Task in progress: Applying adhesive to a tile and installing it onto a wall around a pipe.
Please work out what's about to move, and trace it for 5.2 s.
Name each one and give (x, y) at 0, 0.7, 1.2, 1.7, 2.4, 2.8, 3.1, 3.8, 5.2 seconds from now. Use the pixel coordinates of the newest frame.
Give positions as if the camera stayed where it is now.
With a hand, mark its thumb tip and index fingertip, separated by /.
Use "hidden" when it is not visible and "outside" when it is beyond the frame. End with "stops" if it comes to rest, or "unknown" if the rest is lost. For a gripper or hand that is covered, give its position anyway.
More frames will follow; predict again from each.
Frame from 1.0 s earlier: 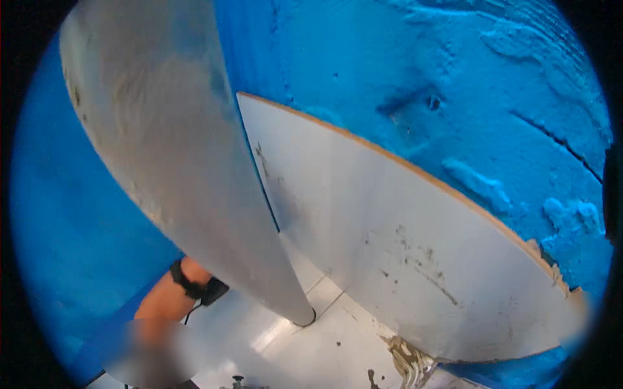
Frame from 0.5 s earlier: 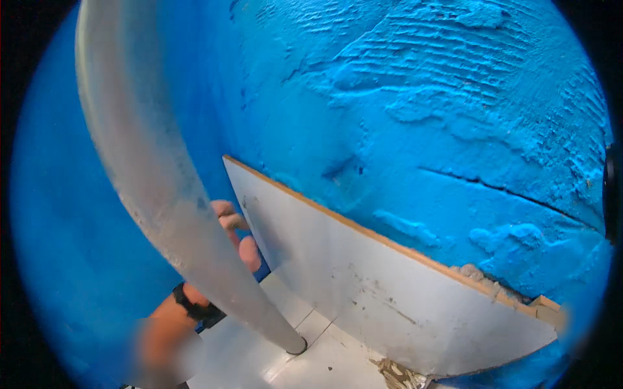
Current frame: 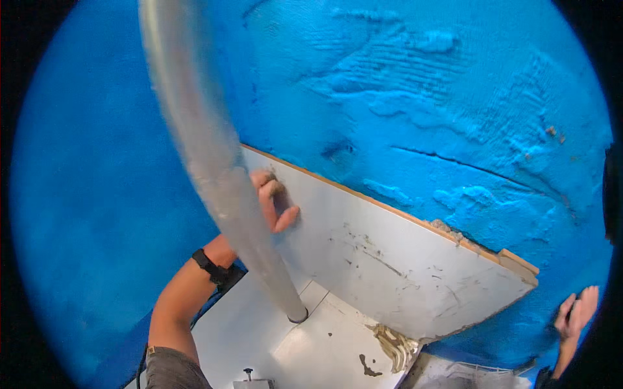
left hand: (295, 211)/(278, 186) (287, 277)/(283, 253) (283, 276)/(284, 252) (288, 275)/(285, 255) (202, 251)/(198, 248) (225, 264)/(226, 273) (295, 310)/(301, 316) (340, 305)/(338, 311) unknown
right hand: (573, 304)/(584, 292) (338, 286)/(346, 279) (340, 286)/(347, 285) (348, 307)/(355, 307) outside outside outside outside unknown

